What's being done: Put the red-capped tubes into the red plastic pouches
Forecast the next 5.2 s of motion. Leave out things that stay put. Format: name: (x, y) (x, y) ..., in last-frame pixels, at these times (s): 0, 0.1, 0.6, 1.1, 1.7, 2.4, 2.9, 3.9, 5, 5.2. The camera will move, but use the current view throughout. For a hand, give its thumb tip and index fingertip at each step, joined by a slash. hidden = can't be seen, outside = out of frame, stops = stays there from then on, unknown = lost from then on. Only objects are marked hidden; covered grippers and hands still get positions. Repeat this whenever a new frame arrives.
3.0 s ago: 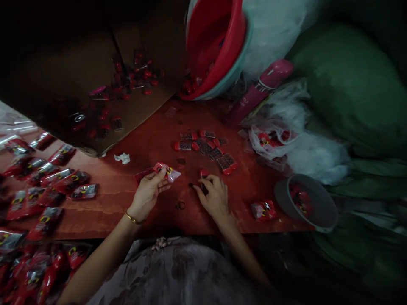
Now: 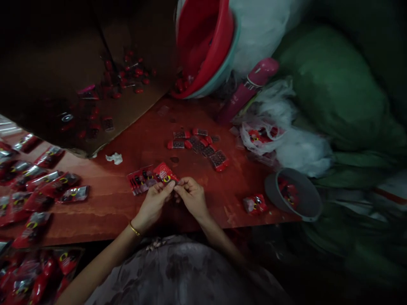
red plastic pouch: (165, 175) (164, 174) (81, 179) stops
red plastic pouch: hidden hidden (148, 178) (148, 178) (151, 177) (152, 176) (159, 172) (163, 172) (168, 178) (169, 174)
red-capped tube: hidden hidden (197, 164) (196, 166) (197, 167) (197, 167) (197, 167) (201, 175) (185, 190) (187, 187)
left hand: (176, 183)/(176, 188) (173, 183)/(172, 185) (85, 174)/(95, 171) (120, 158)/(123, 156) (151, 176)/(153, 173) (153, 169)/(155, 168) unknown
right hand: (173, 186)/(177, 188) (173, 184)/(177, 184) (203, 174)/(193, 170) (195, 178)/(192, 176) (196, 178)/(192, 176) (193, 181)/(188, 179) (165, 176)/(164, 184) (203, 184)/(204, 174) (186, 192)/(184, 190) (186, 189)/(184, 188)

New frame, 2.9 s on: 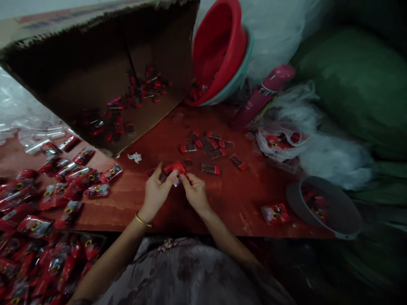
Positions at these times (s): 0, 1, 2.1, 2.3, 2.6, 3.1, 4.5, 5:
red plastic pouch: (175, 171) (179, 171) (184, 176) (185, 172) (182, 172) (173, 172) (161, 175) (87, 210)
red-capped tube: (211, 169) (214, 178) (199, 190) (200, 187) (199, 183) (190, 183) hidden hidden
red-capped tube: (238, 161) (238, 161) (238, 161) (238, 161) (238, 161) (238, 161) (238, 161) (216, 172)
right hand: (180, 175)/(178, 183) (216, 187)/(217, 178) (200, 191)/(198, 191) (200, 188)/(198, 188) (196, 186)/(195, 184) (189, 187)/(187, 184) (187, 182)/(193, 179) (223, 178)/(213, 169)

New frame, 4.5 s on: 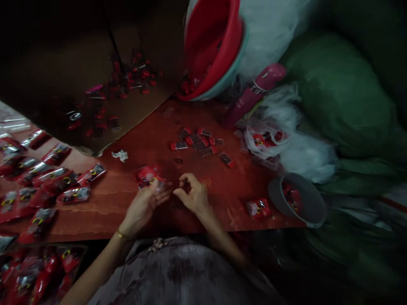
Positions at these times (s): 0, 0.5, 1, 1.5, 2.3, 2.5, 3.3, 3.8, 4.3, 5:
red plastic pouch: (151, 177) (59, 225) stops
red plastic pouch: hidden (153, 176) (158, 174) (170, 170) (170, 173) (170, 173) (175, 179) (173, 177) (173, 175) (166, 173)
red-capped tube: (226, 159) (207, 171) (202, 169) (202, 169) (205, 173) (205, 174) (191, 197) (187, 192) (187, 190) (180, 186)
left hand: (154, 179)/(160, 183) (139, 175)/(135, 166) (161, 175)/(161, 168) (172, 174)/(172, 173) (171, 171)/(169, 172) (172, 172)/(169, 174) (175, 176)/(173, 180) (178, 179)/(176, 176) (182, 183)/(182, 183) (181, 179)/(180, 179)
right hand: (178, 182)/(184, 179) (213, 176)/(204, 167) (183, 179)/(181, 174) (177, 175)/(178, 186) (201, 177)/(201, 169) (206, 187)/(206, 176) (202, 197)/(195, 197) (197, 190)/(189, 193) (193, 188)/(185, 192) (187, 190)/(181, 186)

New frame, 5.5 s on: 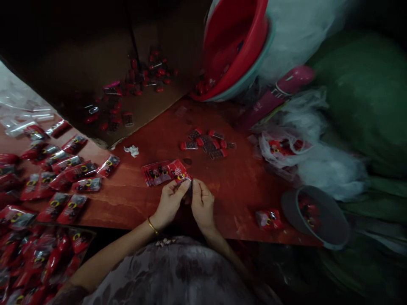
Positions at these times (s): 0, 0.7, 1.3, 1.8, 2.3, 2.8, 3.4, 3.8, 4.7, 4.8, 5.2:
red plastic pouch: (179, 171) (144, 165) (70, 163) (70, 163) hidden hidden hidden hidden hidden hidden hidden
red plastic pouch: hidden hidden (165, 170) (172, 164) (179, 163) (183, 168) (179, 169) (184, 174) (180, 170) (174, 169) (174, 169)
red-capped tube: hidden hidden (206, 176) (207, 177) (209, 176) (209, 176) (210, 176) (196, 196) (191, 185) (191, 184) (189, 183)
left hand: (189, 181)/(190, 185) (151, 169)/(153, 171) (170, 177)/(169, 166) (173, 166)/(174, 162) (177, 170)/(175, 158) (184, 173)/(181, 172) (179, 167)/(177, 170) (184, 173)/(180, 175) (189, 176)/(186, 176) (190, 176)/(185, 177) (189, 176)/(185, 181)
right hand: (195, 183)/(186, 185) (185, 170)/(187, 167) (202, 183)/(203, 174) (202, 182)/(203, 176) (182, 169)/(177, 171) (186, 175)/(184, 183) (209, 182)/(210, 176) (201, 198)/(194, 193) (194, 184)/(191, 181) (191, 185)/(189, 181) (189, 185)/(188, 184)

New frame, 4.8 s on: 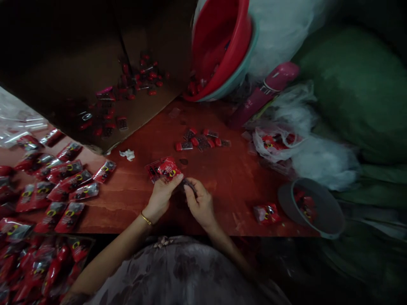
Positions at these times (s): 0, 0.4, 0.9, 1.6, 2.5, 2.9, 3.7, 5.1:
red plastic pouch: (170, 170) (170, 170) (148, 174) (85, 169) stops
red-capped tube: hidden hidden (183, 146) (197, 169) (197, 171) (197, 170) (203, 170) (200, 171)
left hand: (185, 176)/(181, 178) (184, 176)/(181, 182) (154, 175)/(157, 179) (172, 169)/(172, 162) (137, 153)/(133, 147) (171, 168)/(172, 164) (174, 169)/(172, 160) (170, 166)/(168, 169)
right hand: (187, 185)/(185, 181) (185, 186)/(184, 185) (170, 174)/(176, 166) (192, 178)/(197, 165) (192, 178)/(197, 165) (192, 178)/(197, 166) (181, 168)/(178, 173) (204, 176)/(203, 169)

